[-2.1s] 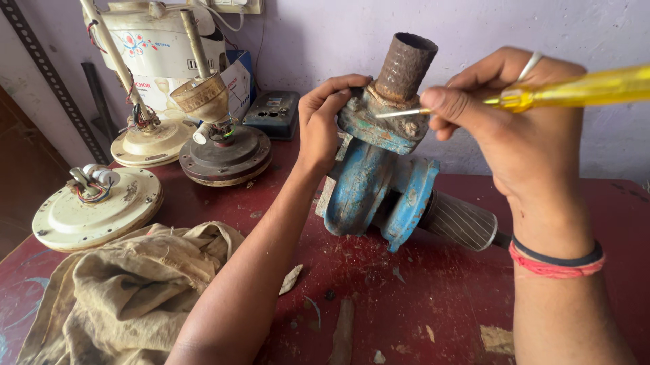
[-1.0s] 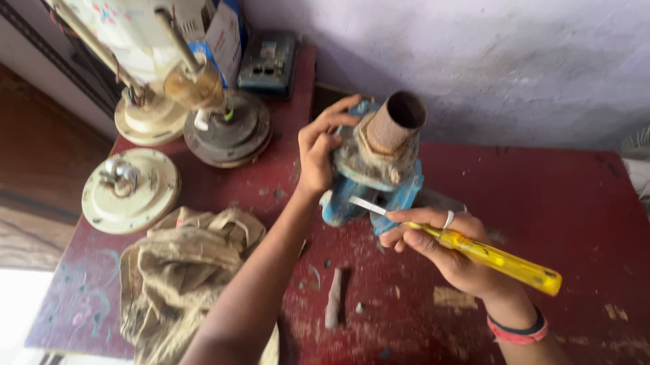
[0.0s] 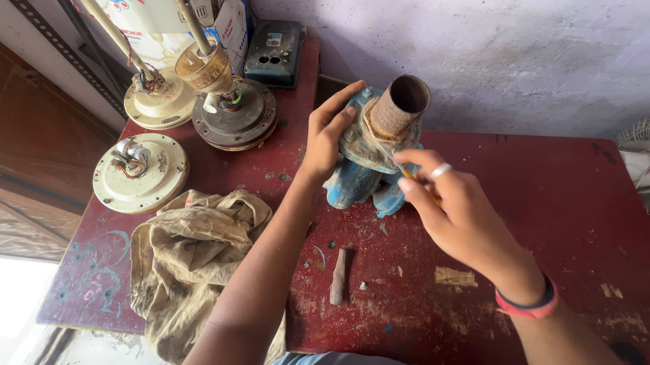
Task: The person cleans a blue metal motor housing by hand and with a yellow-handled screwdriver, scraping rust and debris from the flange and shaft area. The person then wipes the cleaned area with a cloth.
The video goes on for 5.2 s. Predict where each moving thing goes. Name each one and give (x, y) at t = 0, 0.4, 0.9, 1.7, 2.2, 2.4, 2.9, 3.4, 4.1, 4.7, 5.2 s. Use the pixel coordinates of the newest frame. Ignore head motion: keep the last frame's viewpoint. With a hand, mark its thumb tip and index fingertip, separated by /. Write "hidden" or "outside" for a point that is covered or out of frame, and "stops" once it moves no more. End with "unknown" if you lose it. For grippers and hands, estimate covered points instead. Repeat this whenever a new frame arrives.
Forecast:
yellow-handled screwdriver: (418, 180) (393, 171) (405, 187) (424, 213) (420, 209) (428, 213) (427, 208) (422, 203) (412, 208) (394, 218) (386, 221)
blue metal motor housing with rusty pipe: (376, 157) (369, 158) (370, 157) (371, 156) (370, 155) (371, 157) (370, 156) (370, 155) (368, 154) (365, 148) (367, 145)
left hand: (353, 111)/(362, 86) (344, 112)/(358, 87) (345, 111)/(359, 85) (349, 108)/(358, 89) (344, 106)/(357, 89) (337, 102)/(356, 89) stops
right hand: (408, 191)/(401, 167) (385, 176)/(367, 143) (373, 186)/(350, 157) (382, 173)/(357, 153) (377, 172)/(357, 151) (377, 172)/(356, 150) (382, 174)/(364, 154) (379, 171)/(357, 148) (374, 172)/(358, 148) (363, 160)/(356, 138) (362, 161)/(357, 148)

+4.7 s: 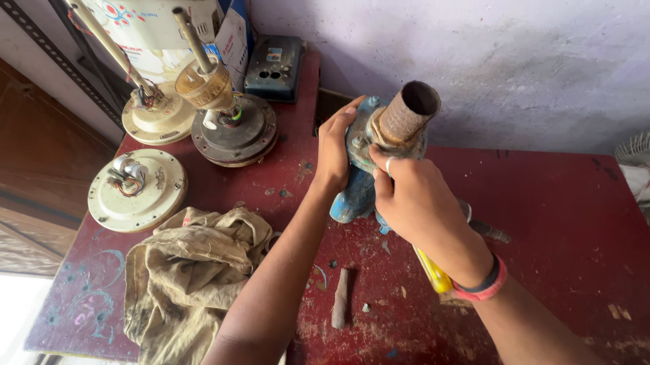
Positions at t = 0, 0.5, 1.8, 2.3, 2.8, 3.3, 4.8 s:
yellow-handled screwdriver: (411, 235) (401, 236) (413, 233) (574, 59) (484, 18) (427, 58) (417, 51)
blue metal motor housing with rusty pipe: (378, 157) (380, 154) (380, 164) (385, 170) stops
right hand: (380, 173)/(372, 150) (378, 173)/(372, 159) (381, 177)/(370, 153) (515, 83)/(490, 89) (447, 40)/(434, 52) (392, 88)/(388, 89) (378, 98)/(379, 99)

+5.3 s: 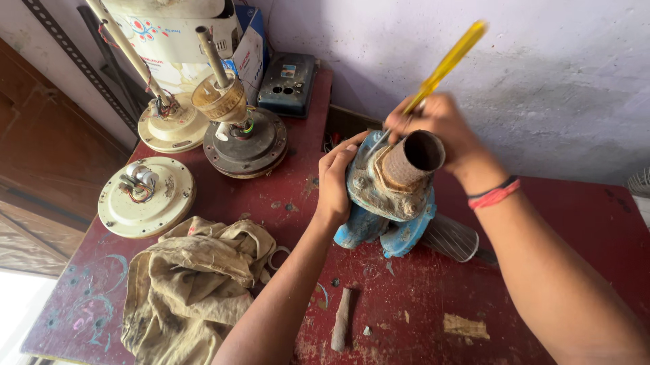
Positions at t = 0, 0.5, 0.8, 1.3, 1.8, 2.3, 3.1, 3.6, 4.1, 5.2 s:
yellow-handled screwdriver: (427, 88) (408, 90) (402, 89) (417, 81) (519, 277) (421, 266) (405, 280) (402, 277) (405, 275) (421, 275)
left hand: (351, 148)/(372, 136) (352, 149)/(371, 137) (352, 148)/(372, 136) (352, 148)/(372, 136) (355, 150)/(374, 136) (357, 145)/(375, 136) (360, 145)/(378, 135) (360, 143)/(378, 134) (361, 142)/(380, 133) (364, 140)/(383, 131)
right hand: (393, 121)/(393, 124) (383, 119)/(389, 128) (379, 122)/(384, 131) (380, 124)/(384, 132) (443, 217)/(444, 212) (373, 218)/(380, 212) (373, 231)/(370, 217) (373, 229)/(372, 216) (374, 222)/(377, 216) (381, 215)/(387, 216)

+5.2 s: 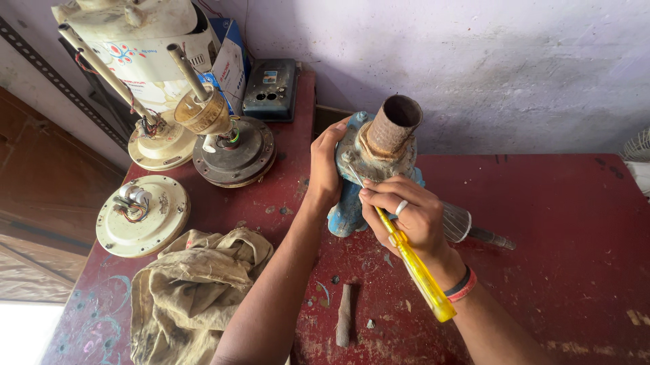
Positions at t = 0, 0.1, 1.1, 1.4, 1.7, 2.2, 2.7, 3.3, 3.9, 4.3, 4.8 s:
yellow-handled screwdriver: (402, 245) (400, 245) (422, 279) (418, 269) (411, 264) (400, 262) (394, 265) (400, 257) (386, 262) (394, 259) (377, 259)
blue metal motor housing with rusty pipe: (374, 172) (375, 172) (373, 206) (364, 206) (361, 205) (357, 204) (356, 200) stops
left hand: (339, 127)/(357, 118) (339, 128)/(357, 118) (333, 158)/(350, 133) (328, 155)/(349, 131) (327, 153)/(344, 128) (322, 157)/(337, 131) (313, 148)/(336, 127) stops
right hand: (359, 194)/(363, 193) (359, 194)/(363, 194) (364, 224)/(370, 226) (360, 224)/(363, 225) (349, 222)/(356, 225) (350, 230)/(349, 225) (347, 230)/(347, 229) (349, 225)/(346, 224) (341, 226)/(340, 226) (346, 227)/(346, 226) (338, 225)/(338, 223)

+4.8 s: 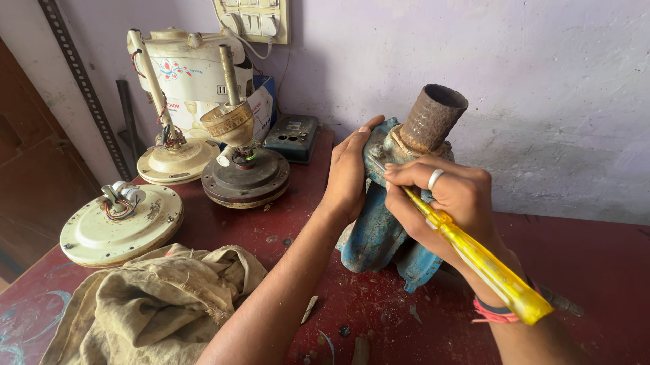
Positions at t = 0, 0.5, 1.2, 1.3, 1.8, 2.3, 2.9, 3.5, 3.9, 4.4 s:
yellow-handled screwdriver: (445, 226) (448, 230) (434, 227) (437, 235) (428, 230) (412, 224) (405, 225) (418, 235) (421, 232) (426, 240)
right hand: (395, 183)/(396, 177) (388, 182)/(389, 179) (388, 183)/(389, 177) (387, 184)/(389, 180) (382, 179)/(383, 173) (378, 176)/(379, 170) (379, 178)/(380, 176) stops

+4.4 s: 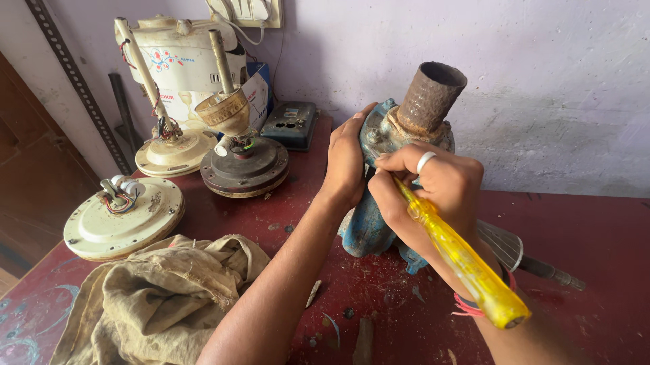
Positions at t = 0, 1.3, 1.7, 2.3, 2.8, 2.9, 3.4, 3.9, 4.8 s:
yellow-handled screwdriver: (429, 218) (571, 146) (582, 145) (547, 207) (588, 251) (595, 264) (561, 268) hidden hidden
blue metal motor housing with rusty pipe: (396, 178) (402, 192) (405, 191) (401, 176) (412, 175) (410, 179) (411, 181) (409, 180) (412, 185)
dirty beige cloth: (160, 302) (160, 302) (160, 302) (160, 302) (160, 302) (160, 302) (160, 302) (160, 302) (186, 276)
left hand: (357, 114)/(382, 104) (361, 118)/(386, 108) (360, 114)/(385, 105) (359, 106)/(382, 95) (363, 102)/(374, 104) (365, 103)/(374, 105) (370, 103)/(374, 105) (375, 107)/(372, 111) (200, 217)/(190, 214)
right hand: (378, 158)/(379, 155) (601, 148)/(573, 150) (614, 143)/(595, 151) (518, 205)/(528, 210) (570, 248)/(591, 255) (576, 254)/(597, 263) (515, 186)/(517, 177) (460, 126)/(451, 124) (461, 133)/(454, 125)

